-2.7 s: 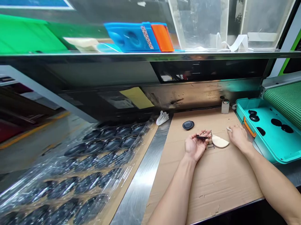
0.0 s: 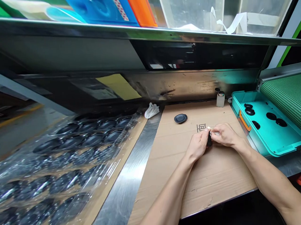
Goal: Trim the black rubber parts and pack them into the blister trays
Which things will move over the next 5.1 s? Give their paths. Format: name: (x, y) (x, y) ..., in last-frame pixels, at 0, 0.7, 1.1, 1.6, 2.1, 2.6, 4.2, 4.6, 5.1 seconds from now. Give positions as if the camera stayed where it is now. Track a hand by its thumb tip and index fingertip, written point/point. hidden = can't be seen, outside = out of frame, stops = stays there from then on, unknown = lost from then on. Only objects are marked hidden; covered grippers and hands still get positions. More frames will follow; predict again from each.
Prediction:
black round rubber part: (209, 139) (200, 135) (193, 130) (199, 129) (199, 130) (202, 129) (179, 125) (184, 118) (196, 146)
cream half-round sponge: (213, 136) (213, 136) (208, 129) (203, 129) (212, 126) (212, 127) (212, 129) (212, 129) (217, 131)
small white cloth: (209, 129) (220, 125) (233, 128) stops
left hand: (209, 129)/(212, 141) (194, 128)/(205, 132) (187, 124)/(195, 121) (196, 126)/(203, 124) (192, 126)/(200, 123) (198, 125)/(200, 120) (187, 129)/(181, 115) (188, 123)/(186, 114) unknown
right hand: (212, 134)/(210, 137) (219, 125)/(219, 128) (209, 135)/(208, 131) (202, 138)/(200, 132) (212, 131)/(212, 130) (211, 132)/(211, 130) (211, 132)/(211, 130) (210, 133)/(211, 131) (292, 194)/(287, 185)

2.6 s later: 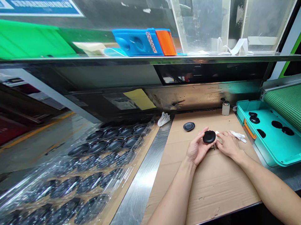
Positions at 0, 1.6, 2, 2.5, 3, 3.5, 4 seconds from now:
black round rubber part: (209, 137) (188, 133) (192, 126) (203, 153) (215, 185) (230, 221) (229, 220)
left hand: (205, 133)/(208, 128) (195, 136)/(190, 123) (196, 130)/(193, 122) unknown
right hand: (217, 140)/(217, 138) (217, 140)/(217, 138) (216, 140)/(217, 138) outside/(297, 198) outside outside outside

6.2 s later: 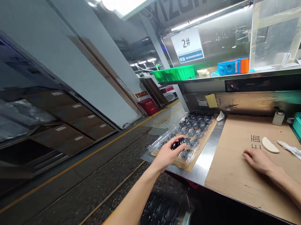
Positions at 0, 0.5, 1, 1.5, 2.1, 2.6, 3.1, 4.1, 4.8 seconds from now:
black round rubber part: (179, 145) (184, 134) (187, 127) hidden hidden hidden hidden hidden hidden
black round rubber part: hidden hidden hidden hidden hidden hidden hidden (236, 152) (207, 134)
right hand: (245, 154)/(245, 159) (240, 154)/(238, 156) (240, 154)/(238, 156) (240, 155)/(239, 158) (252, 147)/(248, 147) (252, 148)/(249, 147) (248, 148)/(247, 147) (237, 156)/(239, 161) (210, 136)/(210, 139)

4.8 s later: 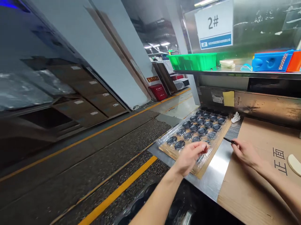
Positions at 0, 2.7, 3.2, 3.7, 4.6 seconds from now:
cream half-round sponge: (295, 164) (288, 162) (290, 165) (292, 167) (292, 153)
black round rubber part: hidden outside outside outside (276, 158)
right hand: (233, 145)/(231, 147) (289, 171)/(290, 167) unknown

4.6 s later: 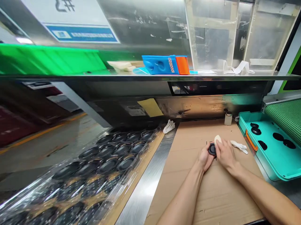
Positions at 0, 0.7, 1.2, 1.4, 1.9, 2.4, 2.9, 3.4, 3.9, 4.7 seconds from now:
cream half-round sponge: (218, 140) (223, 142) (220, 147) (220, 148) (217, 145) (215, 147) (224, 153) stops
small white cloth: (239, 146) (239, 146) (239, 146) (239, 146) (239, 146) (239, 146) (231, 144) (218, 149) (219, 148) (226, 145)
black round rubber part: (212, 149) (210, 148) (206, 145) (208, 145) (213, 147) (211, 147) (204, 143) (214, 152) (217, 151) (215, 150)
left hand: (210, 142)/(215, 142) (206, 143)/(212, 139) (203, 142)/(209, 142) (206, 142)/(212, 141) (209, 143)/(217, 141) (210, 143)/(216, 141) (201, 139)/(208, 141) (213, 149)/(218, 148) (213, 146)/(219, 147) (211, 142)/(216, 143)
right hand: (216, 150)/(212, 146) (222, 146)/(223, 135) (220, 152)/(218, 142) (219, 152)/(218, 142) (217, 147)/(218, 141) (215, 149)/(217, 145) (232, 143)/(232, 143) (219, 148)/(220, 152) (219, 146)/(219, 149) (224, 144)/(225, 148)

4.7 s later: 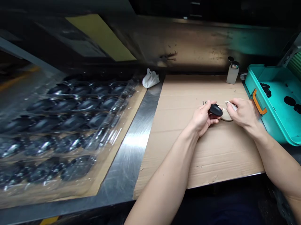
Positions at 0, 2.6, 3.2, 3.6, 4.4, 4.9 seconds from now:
cream half-round sponge: (226, 115) hidden (223, 104) (214, 109) (218, 110) (215, 105)
small white cloth: (231, 105) (247, 112) stops
black round rubber part: (215, 110) hidden (178, 139) stops
black round rubber part: hidden (283, 74) (217, 104) (216, 105) (215, 109) (214, 111)
left hand: (211, 99)/(218, 102) (296, 79)/(278, 66) (212, 96)/(219, 104) (210, 101)/(219, 100) (213, 101)/(220, 100) (214, 102)/(220, 102)
right hand: (229, 104)/(229, 108) (218, 115)/(219, 112) (219, 110)/(219, 100) (215, 110)/(212, 102) (216, 111)/(217, 101) (218, 108)/(216, 100)

